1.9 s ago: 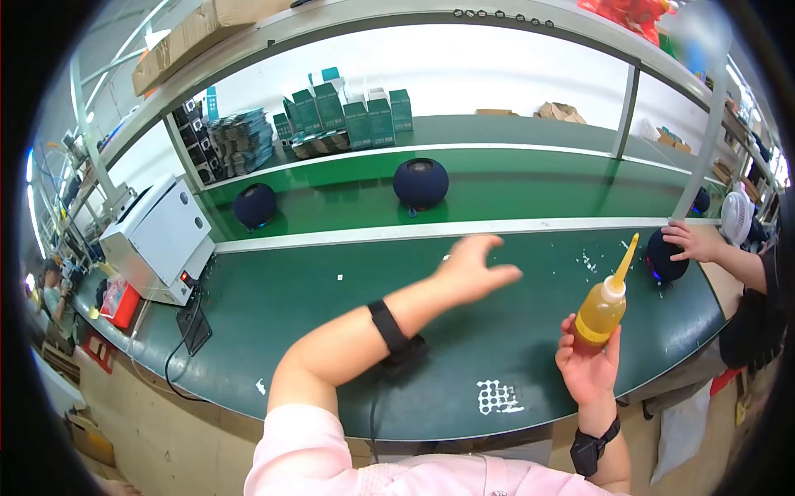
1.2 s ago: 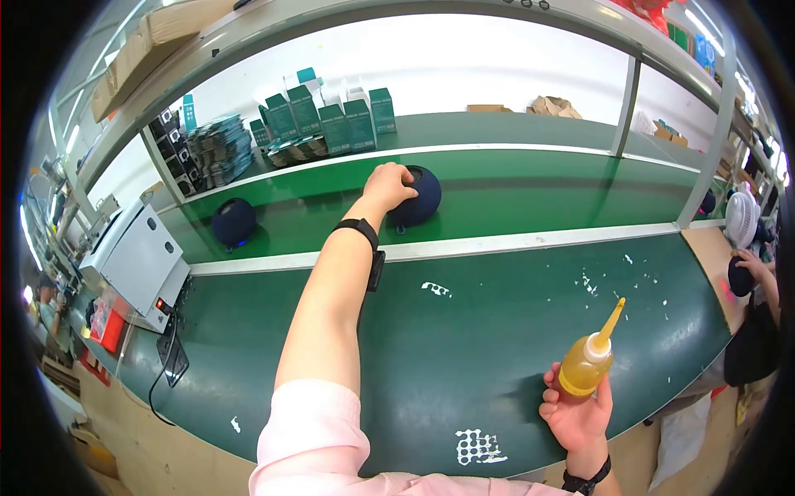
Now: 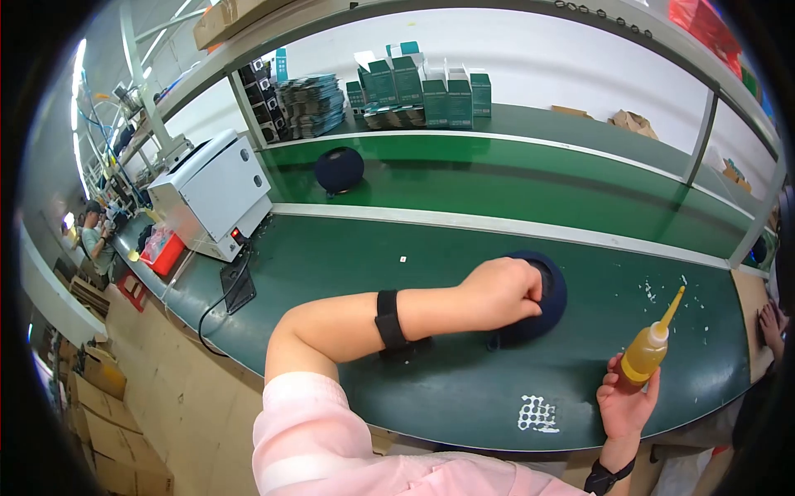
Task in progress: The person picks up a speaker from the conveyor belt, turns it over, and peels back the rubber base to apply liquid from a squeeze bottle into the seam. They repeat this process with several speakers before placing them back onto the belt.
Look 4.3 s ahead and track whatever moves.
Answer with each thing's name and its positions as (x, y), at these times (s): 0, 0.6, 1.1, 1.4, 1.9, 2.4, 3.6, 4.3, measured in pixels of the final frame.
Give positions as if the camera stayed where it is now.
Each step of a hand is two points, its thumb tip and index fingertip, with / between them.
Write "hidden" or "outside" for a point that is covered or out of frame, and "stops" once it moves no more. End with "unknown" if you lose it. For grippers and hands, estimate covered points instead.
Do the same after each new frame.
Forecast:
squeeze bottle of amber glue: (645, 353) (640, 349) (636, 352) (637, 357) (648, 376) (660, 391) (692, 401) (652, 400)
round navy blue speaker: (522, 298) (526, 310) (526, 310) (526, 310) (526, 310) (545, 327) (566, 362) (570, 370)
round navy blue speaker: (339, 170) (339, 170) (367, 176) (407, 221) (465, 293) (460, 282) stops
left hand: (534, 312)/(529, 298) (350, 172)/(341, 160) (357, 179)/(345, 171) (390, 222)/(374, 212) (507, 278)/(502, 258) (543, 291)/(543, 278) (555, 324)/(562, 322) (556, 330)/(564, 326)
right hand: (657, 363)/(626, 353) (653, 356)/(620, 343) (653, 357)/(624, 345) (658, 365)/(628, 346) (667, 390)/(656, 359) (682, 408)/(670, 374) (702, 429)/(705, 394) (650, 423)/(691, 395)

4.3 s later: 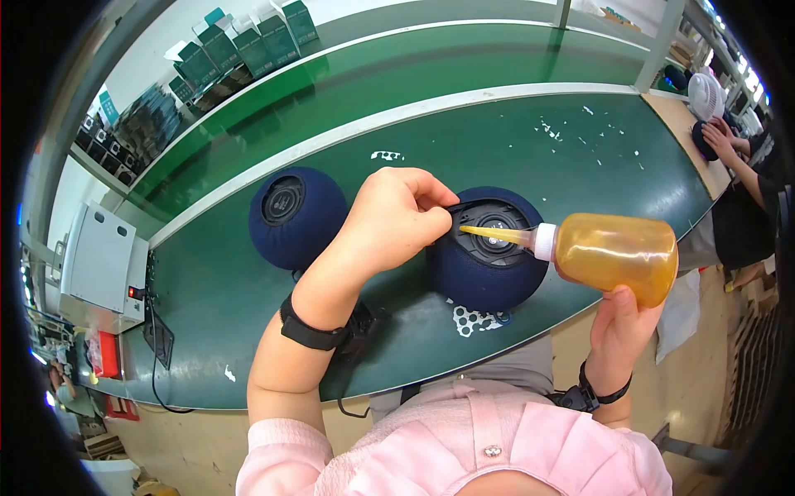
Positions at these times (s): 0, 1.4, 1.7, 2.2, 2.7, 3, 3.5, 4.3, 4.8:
squeeze bottle of amber glue: (606, 253) (601, 284) (598, 277) (599, 290) (600, 291) (600, 295) (581, 320) (581, 323) (595, 328)
round navy blue speaker: (487, 248) (489, 248) (489, 248) (487, 249) (485, 251) (488, 265) (498, 259) stops
left hand: (434, 213)/(445, 204) (435, 214)/(444, 203) (436, 218)/(442, 204) (501, 182)/(504, 167) (486, 186)/(494, 184) (467, 207)/(462, 208) (461, 220)/(454, 221) stops
right hand: (618, 286)/(656, 231) (590, 333)/(681, 258) (582, 325)/(680, 251) (566, 343)/(678, 282) (565, 337)/(682, 281) (572, 347)/(682, 283) (680, 329)/(620, 290) (665, 347)/(616, 287) (666, 338)/(680, 287)

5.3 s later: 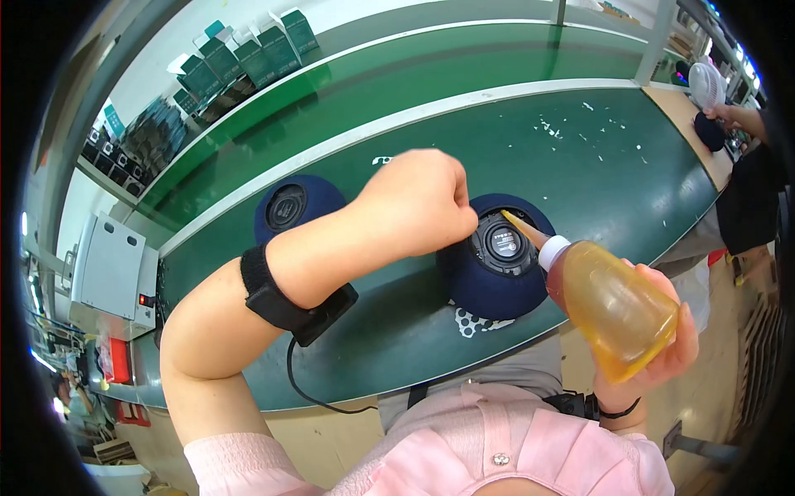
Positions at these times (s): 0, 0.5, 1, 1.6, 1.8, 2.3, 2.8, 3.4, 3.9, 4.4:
squeeze bottle of amber glue: (607, 303) (606, 310) (604, 312) (605, 318) (611, 320) (600, 321) (600, 322) (625, 308) (620, 318) (612, 328)
round navy blue speaker: (497, 257) (497, 259) (497, 259) (500, 264) (510, 267) (516, 256) (518, 256) (518, 256) (519, 257) (520, 263)
left hand: (457, 215)/(449, 212) (502, 204)/(512, 197) (515, 201)/(515, 195) (502, 197)/(505, 195) (494, 207)/(490, 206) (485, 209)/(481, 213) (485, 207)/(481, 212) (488, 213)/(478, 214) (520, 203)/(535, 196) (510, 199)/(524, 171)
right hand: (593, 339)/(693, 307) (642, 346)/(690, 286) (666, 346)/(640, 286) (681, 323)/(669, 265) (671, 330)/(667, 269) (638, 345)/(657, 278) (682, 334)/(639, 283) (597, 350)/(699, 312) (669, 341)/(693, 295) (646, 358)/(679, 301)

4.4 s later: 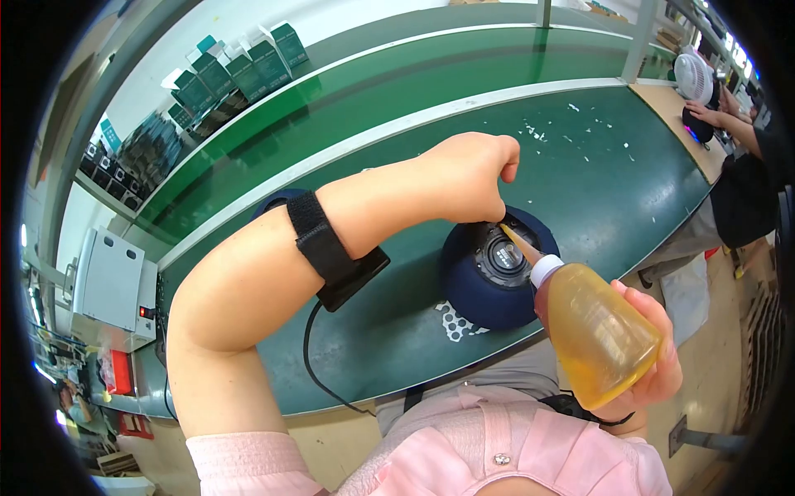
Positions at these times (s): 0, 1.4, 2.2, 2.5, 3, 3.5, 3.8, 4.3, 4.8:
squeeze bottle of amber glue: (593, 327) hidden (614, 311) (634, 278) (670, 245) (712, 295) (681, 312) (661, 289) (673, 258)
round navy blue speaker: (501, 267) (512, 265) (512, 263) (514, 261) (521, 267) (521, 267) (521, 267) (581, 199) (602, 113)
left hand: (488, 204)/(501, 177) (480, 223)/(472, 196) (481, 223)/(473, 195) (480, 222)/(471, 197) (494, 222)/(471, 189) (482, 475)/(482, 458) (462, 422)/(425, 399) (563, 293)/(520, 268) (627, 175)/(599, 177)

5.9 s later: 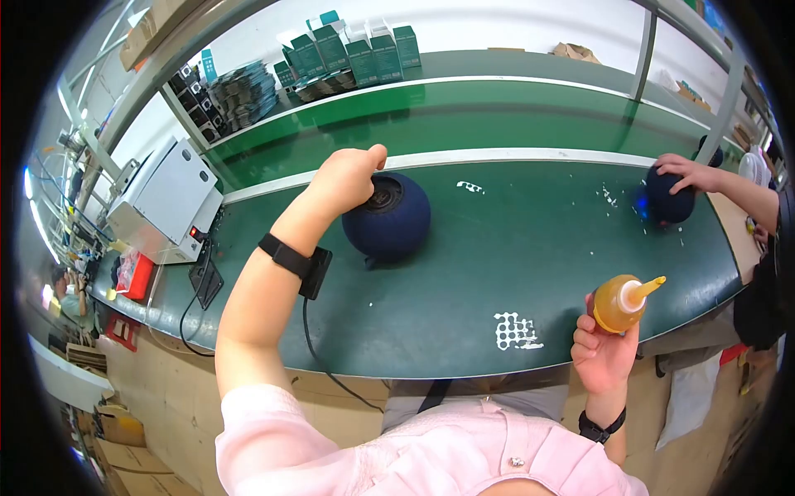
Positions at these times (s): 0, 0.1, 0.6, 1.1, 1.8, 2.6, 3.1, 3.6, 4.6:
squeeze bottle of amber glue: (617, 303) (619, 304) (642, 296) (631, 303) (588, 346) (633, 322) (629, 329) (631, 335) (634, 345)
round navy blue speaker: (386, 217) (395, 220) (539, 281) (546, 287) (547, 286) (549, 287) (547, 287) (546, 287) (561, 296)
left hand: (365, 178)/(374, 162) (369, 177)/(375, 160) (504, 235)/(499, 210) (519, 240)/(513, 218) (516, 239)/(515, 218) (577, 230)/(585, 213) (571, 242)/(590, 237) (564, 244)/(584, 234) (544, 255)/(539, 223)
right hand: (631, 303)/(593, 296) (635, 302)/(597, 296) (669, 310)/(661, 282) (631, 332)/(687, 289) (606, 397)/(610, 334) (609, 350)/(692, 318) (598, 367)/(686, 331) unknown

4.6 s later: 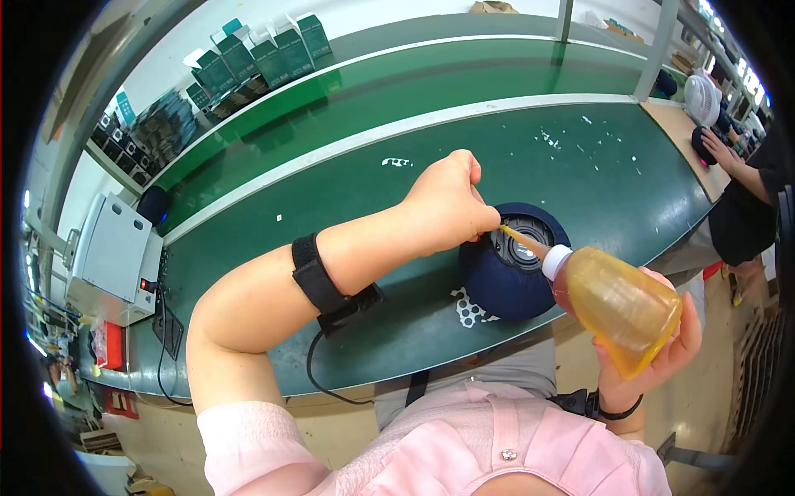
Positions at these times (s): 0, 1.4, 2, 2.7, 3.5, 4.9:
squeeze bottle of amber glue: (612, 303) (598, 329) (616, 312) (607, 328) (597, 331) (618, 334)
round navy blue speaker: (515, 260) (521, 262) (520, 264) (519, 267) (530, 268) (535, 270)
left hand: (485, 219)/(472, 185) (484, 224)/(470, 193) (490, 200)/(479, 170) (525, 207)/(536, 180) (503, 224)/(494, 194) (542, 218)/(559, 207)
right hand: (591, 352)/(686, 288) (670, 346)/(624, 300) (602, 355)/(682, 311) (651, 343)/(677, 297) (674, 355)/(635, 306) (679, 351)/(666, 305)

